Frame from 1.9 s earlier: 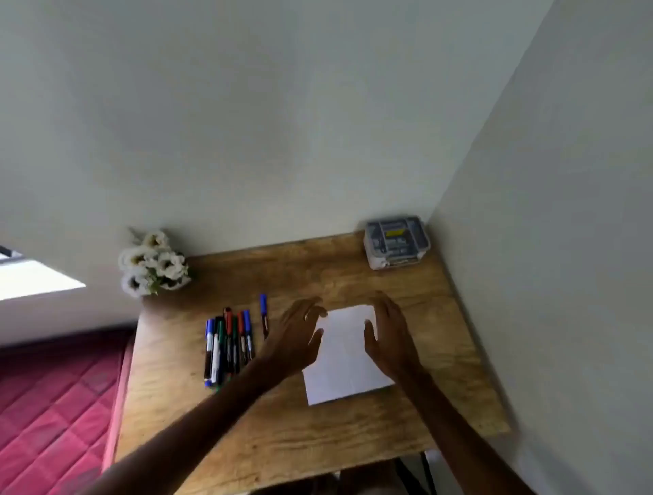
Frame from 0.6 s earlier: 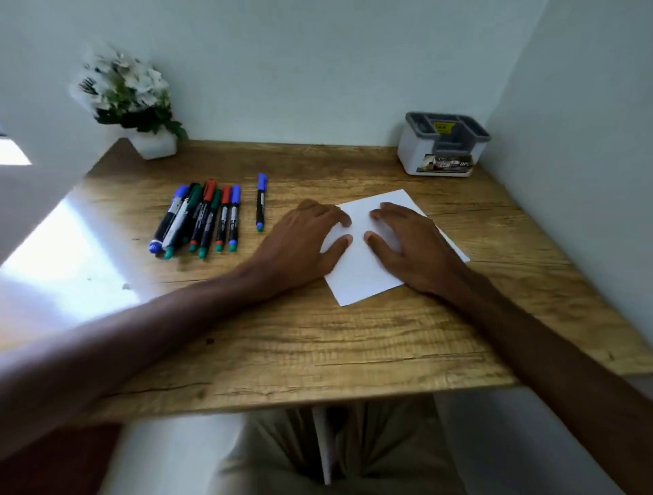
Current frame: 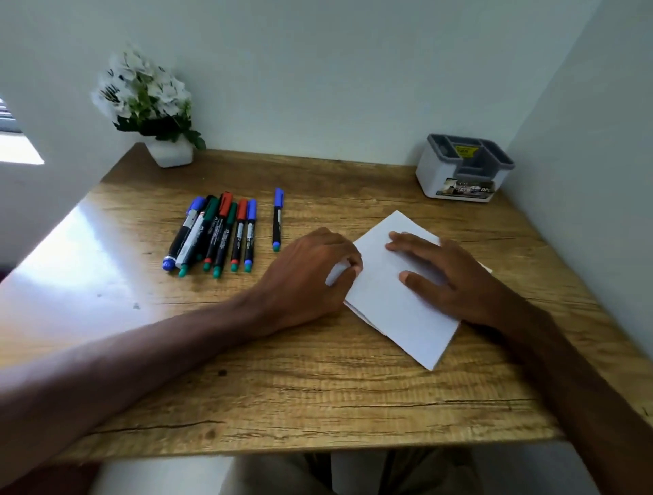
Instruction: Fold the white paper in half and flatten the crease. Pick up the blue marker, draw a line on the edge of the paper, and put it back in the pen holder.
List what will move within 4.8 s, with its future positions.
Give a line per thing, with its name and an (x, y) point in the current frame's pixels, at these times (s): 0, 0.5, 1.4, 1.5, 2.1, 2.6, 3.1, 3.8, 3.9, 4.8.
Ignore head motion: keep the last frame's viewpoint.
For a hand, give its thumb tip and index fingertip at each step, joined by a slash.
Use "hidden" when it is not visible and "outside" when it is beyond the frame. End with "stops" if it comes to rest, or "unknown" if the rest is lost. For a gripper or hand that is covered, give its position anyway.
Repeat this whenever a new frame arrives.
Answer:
slim blue marker with black barrel: (278, 219) (278, 219) (316, 189) (321, 186) (384, 210) (365, 225) (367, 227) (427, 184) (428, 176) (422, 241)
blue marker cap: (279, 198) (279, 198) (311, 202) (314, 203) (350, 212) (347, 226) (351, 227) (340, 209) (340, 210) (341, 244)
left hand: (357, 267)/(359, 263) (322, 269)/(325, 258) (296, 230)/(294, 229) (289, 220)/(289, 215) (340, 214)/(345, 199) (343, 224)/(339, 211) (341, 227)/(341, 211) (332, 212)/(331, 196) (332, 213)/(330, 197) (346, 284)/(343, 257)
right hand: (402, 272)/(386, 243) (389, 252)/(371, 228) (300, 215)/(291, 210) (317, 189)/(312, 182) (398, 211)/(393, 199) (364, 224)/(353, 206) (366, 225)/(356, 207) (434, 175)/(420, 165) (436, 172)/(425, 159) (386, 222)/(372, 224)

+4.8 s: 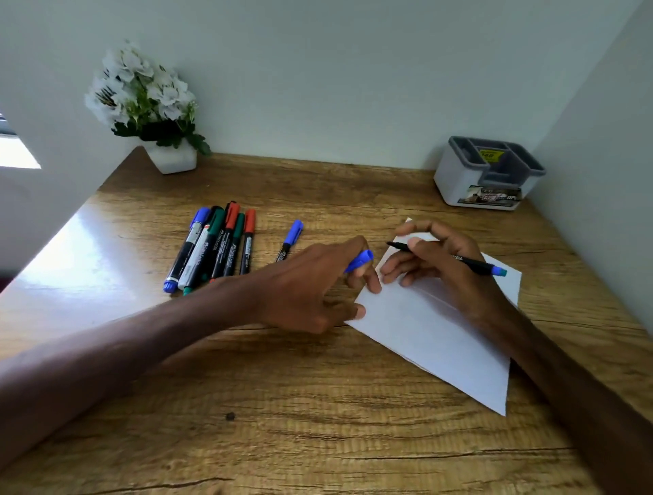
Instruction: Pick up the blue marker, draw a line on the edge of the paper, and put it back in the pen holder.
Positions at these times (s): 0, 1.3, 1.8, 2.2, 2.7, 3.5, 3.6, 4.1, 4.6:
slim blue marker with black barrel: (449, 258) (438, 309) (438, 310) (435, 306) (437, 303) (444, 288) (440, 290) (430, 293) (432, 287)
left hand: (368, 311)/(364, 280) (365, 323)/(375, 281) (369, 326)/(378, 285) (370, 324)/(374, 288) (366, 322)/(373, 278) (363, 324)/(369, 285) (361, 325)/(372, 282) stops
right hand: (411, 239)/(395, 241) (375, 326)/(370, 325) (374, 325)/(370, 324) (374, 320)/(368, 319) (379, 314)/(370, 314) (386, 303)/(379, 303) (383, 310)/(375, 313) (373, 318)/(367, 317) (378, 309)/(371, 311)

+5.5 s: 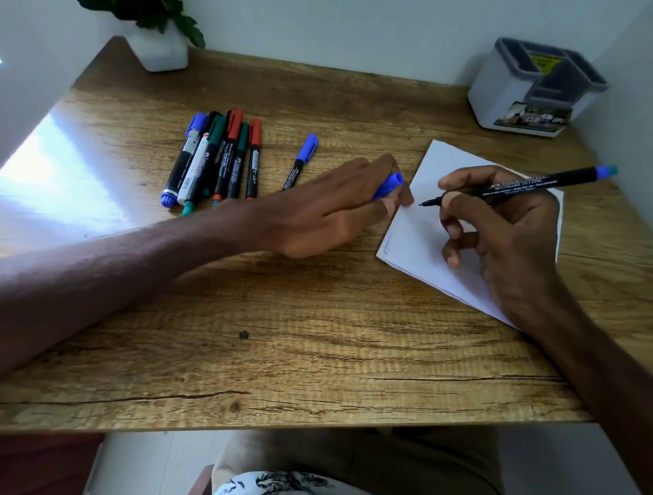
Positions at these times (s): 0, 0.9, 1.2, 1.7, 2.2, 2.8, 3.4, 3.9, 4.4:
slim blue marker with black barrel: (517, 188) (527, 185) (523, 181) (502, 179) (493, 185) (519, 149) (578, 15) (533, 53) (542, 47)
blue marker cap: (389, 185) (389, 182) (391, 185) (404, 193) (427, 182) (529, 102) outside (536, 45) (546, 39)
left hand: (392, 199)/(393, 212) (394, 191)/(406, 167) (393, 193)/(405, 171) (407, 197)/(411, 175) (420, 184)/(422, 181) (505, 112)/(501, 107) (434, 169)/(444, 151) (431, 171)/(443, 153) (412, 147)/(423, 128)
right hand: (448, 200)/(441, 193) (479, 184)/(469, 171) (476, 183)/(469, 170) (458, 193)/(463, 176) (450, 188)/(457, 166) (519, 133)/(524, 105) (583, 10)/outside (537, 59)/(550, 34) (477, 108)/(475, 97)

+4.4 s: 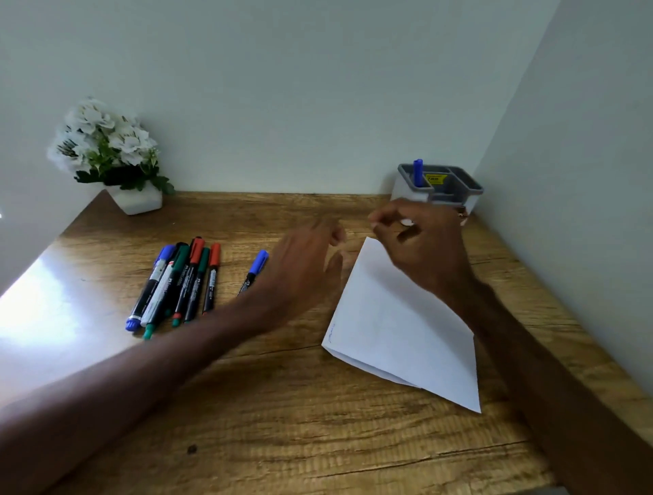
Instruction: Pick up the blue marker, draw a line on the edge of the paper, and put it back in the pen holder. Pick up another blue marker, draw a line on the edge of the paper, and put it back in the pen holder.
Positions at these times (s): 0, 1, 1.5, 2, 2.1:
slim blue marker with black barrel: (247, 284) (343, 279) (372, 257) (369, 259) (369, 261)
blue marker cap: (259, 262) (335, 230) (343, 247) (335, 249) (337, 252)
left hand: (337, 255)/(343, 239) (333, 230)/(335, 232) (336, 248)/(337, 237) (330, 251)/(329, 235) (330, 255)/(333, 233)
right hand: (377, 224)/(373, 216) (345, 235)/(324, 270) (345, 256)/(335, 245) (345, 254)/(334, 238) (343, 257)/(334, 245)

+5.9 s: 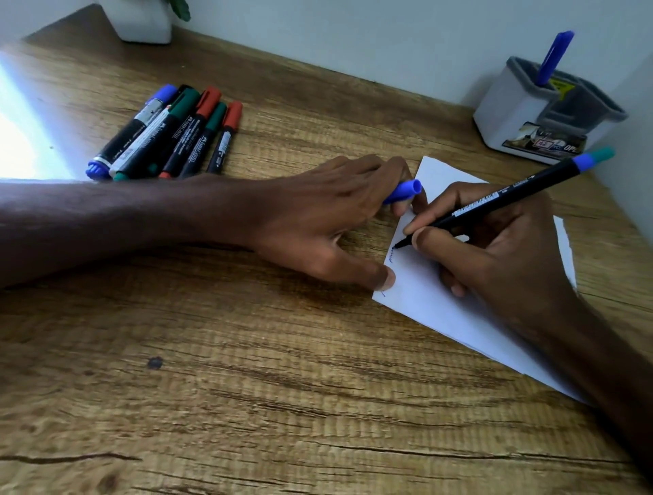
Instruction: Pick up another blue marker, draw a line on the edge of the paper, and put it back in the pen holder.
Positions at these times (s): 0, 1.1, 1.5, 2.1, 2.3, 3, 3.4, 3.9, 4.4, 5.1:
slim blue marker with black barrel: (502, 198) (549, 179) (574, 166) (588, 166) (573, 170) (507, 184) (480, 161) (501, 150) outside (574, 72)
blue marker cap: (404, 191) (400, 166) (399, 158) (407, 160) (410, 167) (419, 179) (411, 145) (464, 126) outside (584, 64)
right hand: (416, 231)/(410, 237) (456, 200)/(446, 203) (505, 165)/(486, 159) (512, 167)/(498, 157) (490, 169)/(482, 160) (438, 195)/(451, 167) (498, 169)/(499, 146) (490, 151)/(482, 127) outside (575, 79)/(595, 55)

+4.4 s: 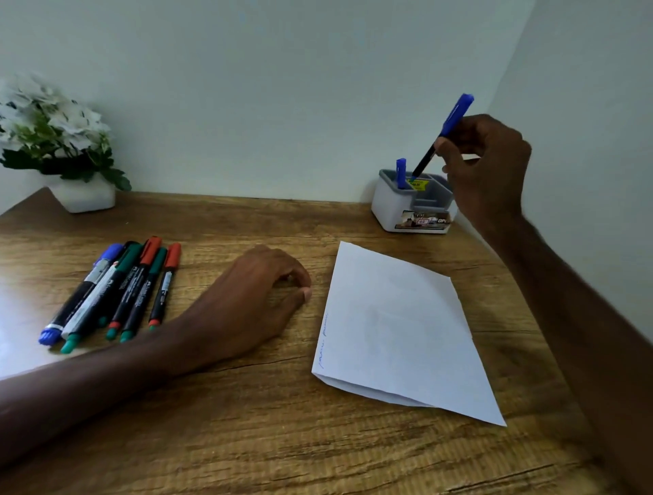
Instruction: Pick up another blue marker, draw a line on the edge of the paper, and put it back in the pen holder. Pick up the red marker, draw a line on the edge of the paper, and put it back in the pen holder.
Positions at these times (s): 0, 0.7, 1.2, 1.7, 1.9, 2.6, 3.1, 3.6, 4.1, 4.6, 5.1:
slim blue marker with black barrel: (442, 138) (414, 179) stops
slim red marker with black barrel: (164, 288) (164, 288) (164, 288) (172, 296) (175, 300) (188, 313) (275, 308) (299, 300) (339, 277) (373, 278) (402, 274)
blue marker cap: (457, 113) (417, 174) stops
red marker cap: (172, 256) (172, 256) (172, 256) (192, 261) (201, 262) (231, 269) (262, 256) (266, 253) (302, 268) (323, 274) (312, 282)
left hand: (310, 290)/(314, 282) (310, 291)/(313, 285) (304, 289)/(310, 282) (194, 257)/(185, 248) (191, 257)/(187, 255) (239, 253)/(246, 254) (258, 231)/(261, 229) (260, 228)/(257, 233) (292, 266)/(284, 262) (305, 282)/(322, 257) (347, 338)/(336, 275)
right hand: (439, 138)/(447, 128) (416, 182)/(423, 167) (333, 256)/(327, 247) (312, 287)/(299, 280) (310, 287)/(297, 280) (321, 265)/(311, 262) (299, 239)/(285, 258) (280, 262)/(256, 277) (299, 278)/(286, 266) (337, 282)/(335, 269) (370, 281)/(358, 272)

